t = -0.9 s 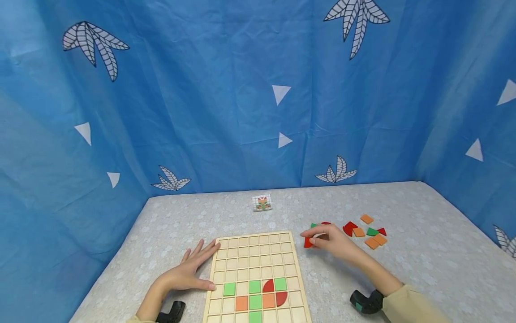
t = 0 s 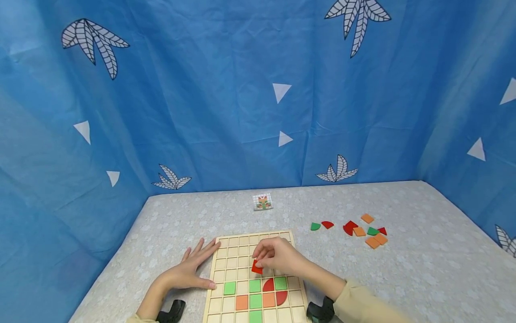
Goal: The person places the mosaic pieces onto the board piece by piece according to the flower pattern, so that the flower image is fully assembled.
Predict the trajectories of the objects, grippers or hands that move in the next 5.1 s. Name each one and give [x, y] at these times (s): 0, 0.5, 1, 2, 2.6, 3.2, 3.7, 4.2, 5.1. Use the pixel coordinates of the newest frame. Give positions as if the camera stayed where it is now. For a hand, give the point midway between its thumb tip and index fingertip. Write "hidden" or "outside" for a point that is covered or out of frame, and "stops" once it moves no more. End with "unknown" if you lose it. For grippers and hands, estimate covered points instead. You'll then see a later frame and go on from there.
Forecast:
red quarter-circle tile: [256, 267] [243, 277] [242, 284] [241, 289] stops
right hand: [254, 265] [239, 277] [237, 284] [236, 287] [243, 270] [290, 235] [332, 217] [328, 226] [327, 226]

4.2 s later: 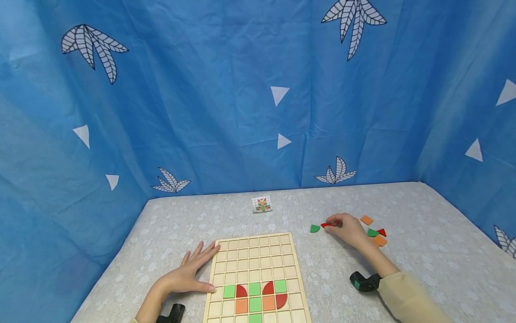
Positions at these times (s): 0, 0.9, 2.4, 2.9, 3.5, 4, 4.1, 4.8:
red quarter-circle tile: [327, 225] [326, 226] [272, 248] [247, 275] [231, 301] [229, 304] stops
right hand: [327, 227] [326, 228] [266, 245] [244, 274] [228, 300] [224, 304] [225, 304] [223, 313]

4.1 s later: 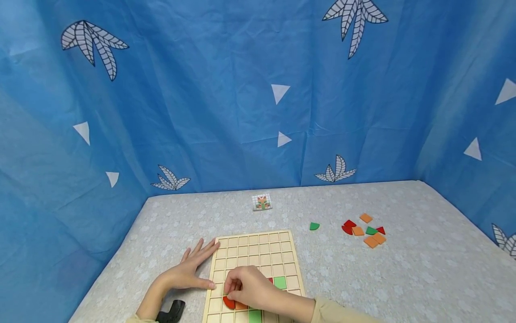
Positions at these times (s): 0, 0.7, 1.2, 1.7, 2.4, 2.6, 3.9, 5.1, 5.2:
orange square tile: [358, 231] [358, 231] [358, 231] [358, 231] [358, 231] [358, 231] [357, 232] [350, 226] [346, 224]
right hand: [225, 301] [223, 309] [222, 312] [220, 308] [274, 246] [297, 234] [354, 232] [351, 226] [347, 223]

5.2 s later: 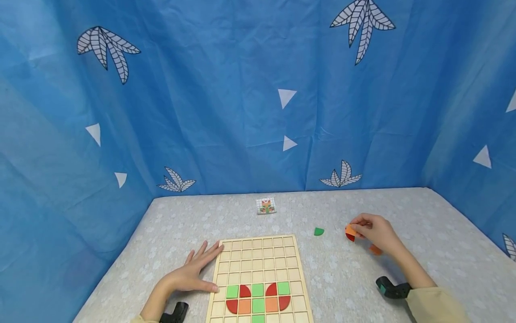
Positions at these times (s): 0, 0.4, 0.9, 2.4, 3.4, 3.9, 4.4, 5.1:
orange square tile: [352, 230] [317, 233] [278, 249] [258, 276] stops
right hand: [352, 229] [319, 231] [279, 248] [258, 276] [280, 249] [347, 231] [381, 247] [382, 249]

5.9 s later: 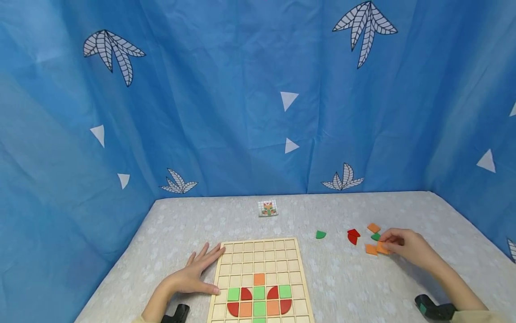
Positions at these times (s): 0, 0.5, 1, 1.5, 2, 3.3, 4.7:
orange square tile: [383, 248] [319, 233] [277, 240] [261, 257] [259, 262] [259, 267] [259, 267]
right hand: [382, 247] [320, 232] [278, 239] [261, 256] [260, 261] [258, 265] [369, 238]

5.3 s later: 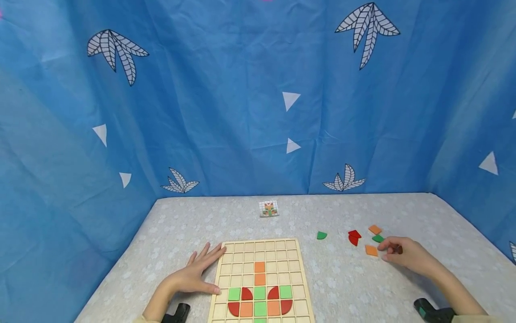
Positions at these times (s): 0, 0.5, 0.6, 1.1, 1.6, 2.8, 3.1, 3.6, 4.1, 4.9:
orange square tile: [372, 250] [372, 250] [371, 250] [372, 251] [353, 243] [257, 256] [250, 262] [248, 264] stops
right hand: [383, 258] [374, 253] [374, 253] [375, 253] [358, 244] [257, 256] [250, 261] [248, 264] [248, 266] [261, 250]

